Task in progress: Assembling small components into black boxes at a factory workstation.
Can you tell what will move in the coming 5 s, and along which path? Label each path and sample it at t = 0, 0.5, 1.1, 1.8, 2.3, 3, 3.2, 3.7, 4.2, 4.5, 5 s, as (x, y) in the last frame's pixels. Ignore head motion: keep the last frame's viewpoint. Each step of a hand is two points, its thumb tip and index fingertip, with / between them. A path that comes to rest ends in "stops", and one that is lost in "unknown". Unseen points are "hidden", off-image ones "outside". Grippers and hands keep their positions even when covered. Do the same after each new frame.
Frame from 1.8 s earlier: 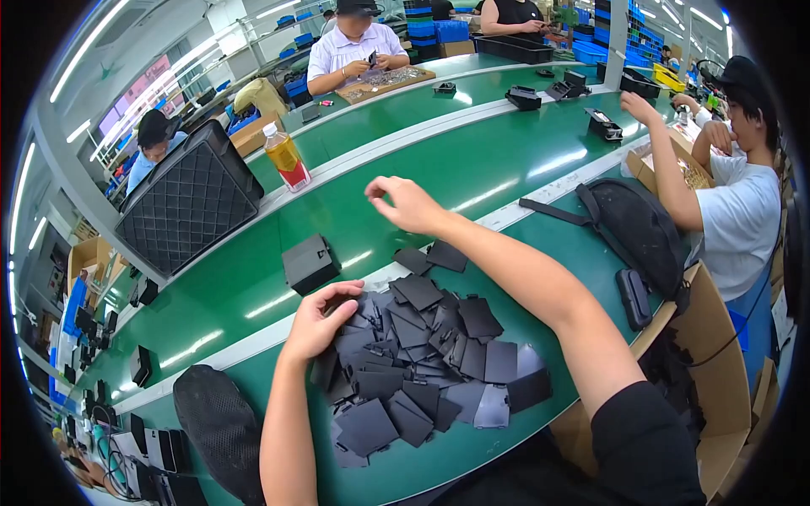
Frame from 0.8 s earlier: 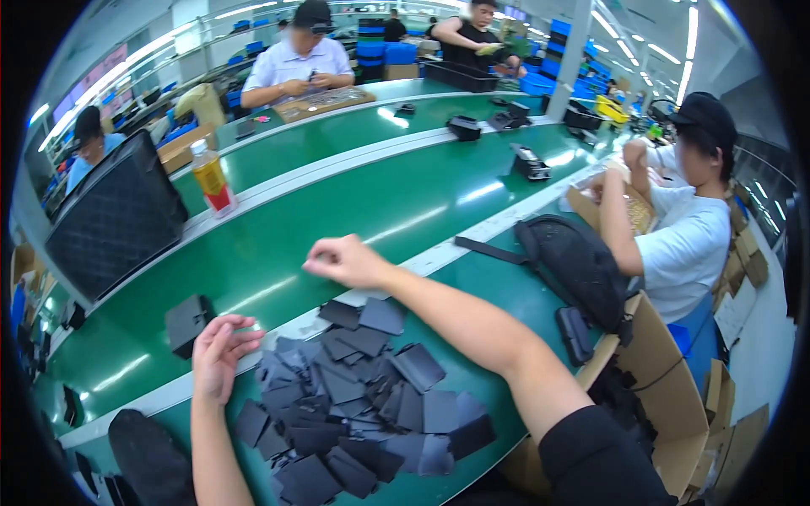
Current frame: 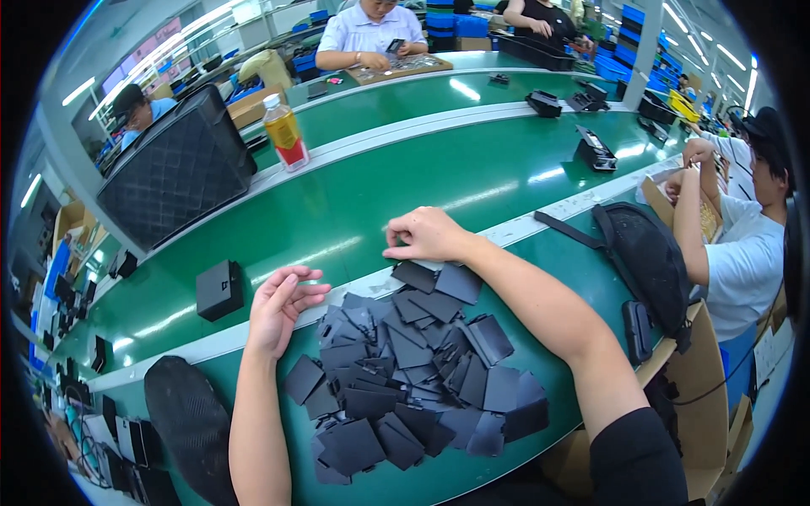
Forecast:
black box with battery holder: (595, 149) (595, 149) (595, 149) (265, 279) (228, 308) (260, 280) (257, 285) (274, 281) (280, 269) stops
flat black battery cover: hidden hidden hidden hidden hidden hidden hidden hidden (393, 295) (404, 287) (297, 270)
left hand: (293, 275)/(306, 269) (308, 269)/(321, 264) (288, 277)/(297, 280) (252, 284)/(266, 273) (234, 273)/(254, 272) (255, 275)/(253, 285) (262, 277)/(259, 287) (281, 284)/(268, 279) (273, 278)/(264, 273) (277, 285)/(267, 271) (289, 293)/(277, 271)
right hand: (389, 248)/(403, 244) (398, 236)/(415, 242) (522, 145)/(542, 127) (340, 288)/(332, 251) (305, 297)/(278, 285) (310, 278)/(305, 225) (305, 298)/(272, 245) (297, 278)/(287, 218) (398, 299)/(379, 275) (408, 289)/(393, 276) (316, 259)/(318, 247)

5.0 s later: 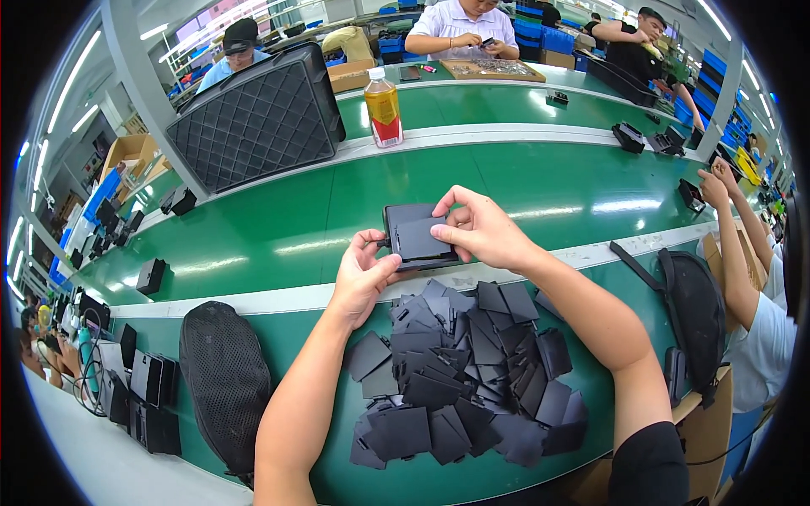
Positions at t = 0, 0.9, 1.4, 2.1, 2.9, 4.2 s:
black box with battery holder: (419, 235) (414, 237) (422, 225) (412, 232) (421, 227) (334, 236)
flat black battery cover: (421, 238) (415, 247) (422, 235) (414, 241) (423, 229) (341, 232)
left hand: (397, 260)/(383, 236) (397, 261)/(376, 238) (406, 252)/(382, 229) (391, 258)/(374, 232) (389, 268)/(391, 250) (321, 259)/(312, 236)
right hand: (440, 232)/(441, 222) (425, 234)/(430, 218) (429, 227)/(436, 215) (419, 212)/(418, 221) (465, 211)/(480, 223) (482, 200)/(479, 213)

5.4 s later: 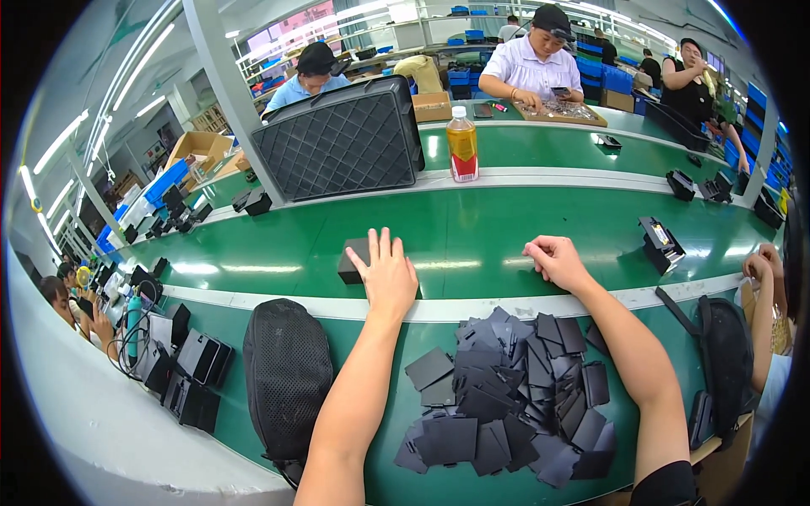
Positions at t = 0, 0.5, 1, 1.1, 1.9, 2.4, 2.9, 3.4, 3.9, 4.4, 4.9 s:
black box with battery holder: (358, 261) (315, 260) stops
black box with battery holder: (661, 244) (661, 244) (622, 233) (604, 233) (480, 285) (502, 271) (505, 265) (514, 273) (505, 273) (484, 268) (496, 265)
flat black battery cover: (595, 336) (595, 336) (595, 336) (595, 336) hidden hidden hidden hidden hidden (593, 325) (497, 272)
left hand: (405, 261)/(395, 244) (490, 277)/(486, 280) (472, 268)/(469, 271) (461, 264)/(464, 264) (444, 251)/(451, 258) (459, 256)/(459, 261) (462, 253)/(461, 256) (477, 261)/(472, 262) (475, 258)/(466, 266) (456, 264)/(450, 261) (466, 264)/(458, 259)
right hand: (530, 252)/(526, 260) (552, 237)/(553, 242) (613, 251)/(629, 234) (595, 251)/(609, 231) (510, 283)/(494, 266) (502, 291)/(523, 258) (491, 293)/(491, 246) (499, 263)/(515, 247) (519, 251)/(529, 240) (592, 331)/(596, 307) (506, 266)/(507, 260)

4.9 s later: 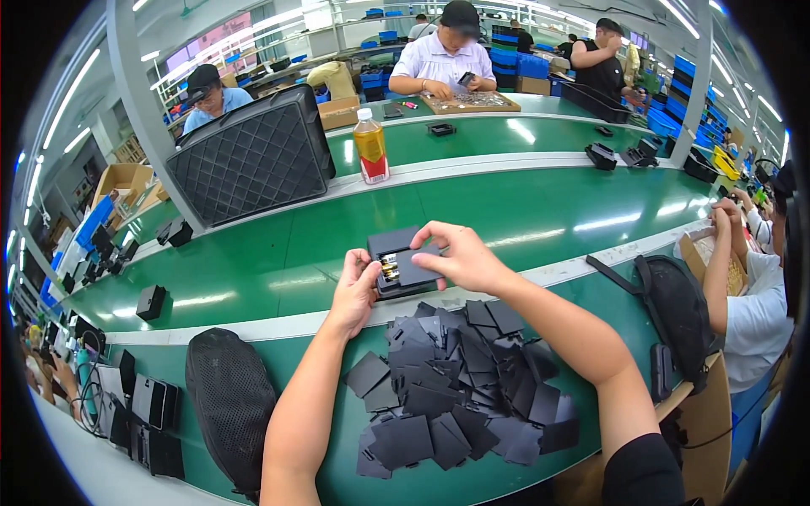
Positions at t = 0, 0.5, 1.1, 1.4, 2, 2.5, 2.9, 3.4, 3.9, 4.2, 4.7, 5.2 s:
black box with battery holder: (402, 262) (411, 260) (409, 265) (378, 261) (321, 243) stops
flat black battery cover: (416, 266) (407, 271) (404, 274) (375, 262) hidden hidden hidden hidden hidden hidden hidden hidden
left hand: (378, 264)/(369, 259) (397, 272)/(379, 261) (387, 265)/(370, 255) (358, 267)/(346, 256) (392, 294)/(400, 283) (429, 401)/(426, 402) (384, 292)/(384, 292) (398, 276)/(402, 278) (404, 221)/(408, 224) (376, 219)/(379, 222) (343, 225)/(346, 212) (345, 237)/(346, 230)
right hand: (419, 260)/(420, 253) (411, 265)/(407, 255) (424, 264)/(428, 240) (472, 229)/(477, 235) (481, 237)/(492, 254) (479, 260)/(495, 275) (479, 259)/(493, 269) (518, 211)/(532, 233) (506, 197)/(515, 215) (515, 199)/(528, 209) (513, 204)/(514, 201) (520, 221)/(520, 218)

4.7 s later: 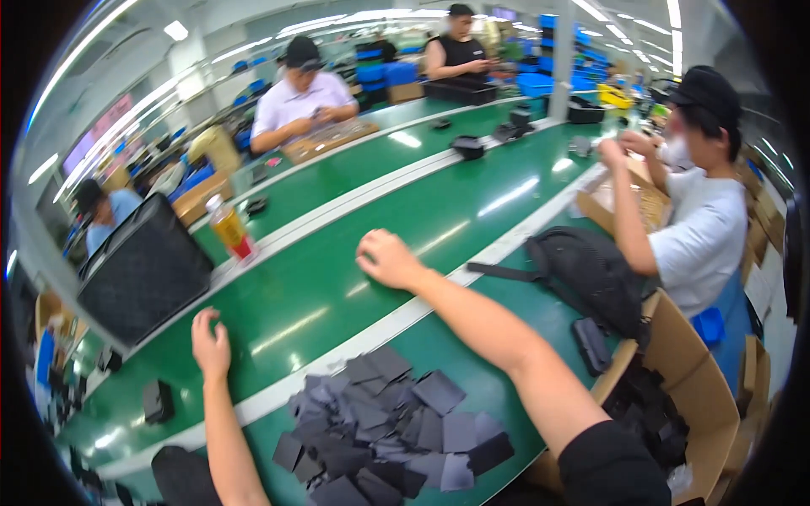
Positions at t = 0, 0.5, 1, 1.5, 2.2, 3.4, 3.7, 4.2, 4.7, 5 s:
left hand: (219, 330)/(216, 319) (223, 341)/(223, 334) (218, 346)/(219, 342) (217, 346)/(220, 344) (217, 349)/(216, 342) outside outside (93, 415)/(93, 418) (214, 354)/(212, 355) (208, 358)/(210, 354)
right hand: (361, 259)/(363, 254) (366, 279)/(366, 276) (358, 282)/(358, 279) (359, 285)/(360, 282) (360, 280)/(361, 277) (378, 268)/(379, 266) (383, 269)/(384, 268) (371, 275)/(372, 273) unknown

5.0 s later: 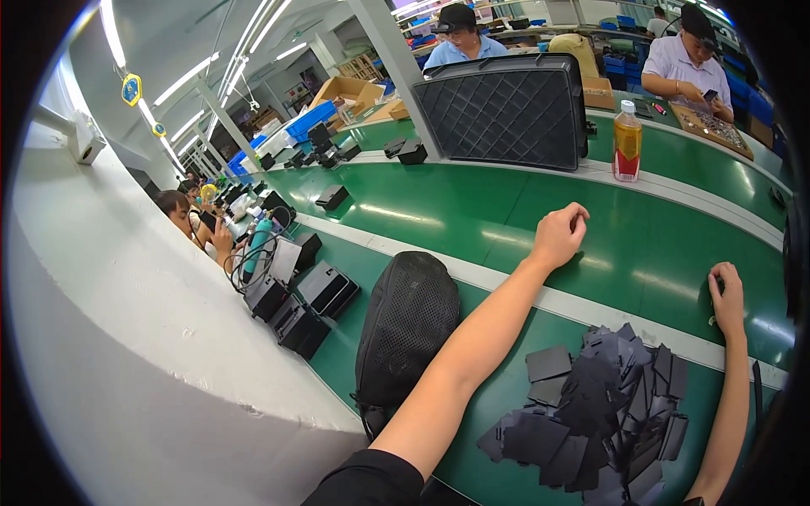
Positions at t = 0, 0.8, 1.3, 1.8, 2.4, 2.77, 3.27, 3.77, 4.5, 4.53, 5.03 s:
black box with battery holder: hidden hidden hidden hidden (767, 255) (716, 255) (719, 242) (733, 246) (732, 242) (730, 242) (718, 243)
left hand: (579, 222)/(582, 221) (587, 227)/(591, 221) (615, 221)/(620, 223) (611, 221)/(616, 221) (644, 228)/(649, 218) (654, 234)/(661, 243) (656, 243)/(655, 241) (661, 244)/(658, 245) (671, 245)/(664, 241) (669, 245)/(662, 241) (660, 242)/(656, 239)
right hand: (713, 281)/(715, 279) (714, 277)/(715, 274) (723, 271)/(723, 270) (765, 264)/(776, 259) (757, 271)/(771, 262) (674, 302)/(681, 264) (678, 272)/(688, 259) (690, 278)/(698, 239) (685, 255)/(696, 243) (684, 259)/(698, 245) (682, 346)/(690, 316)

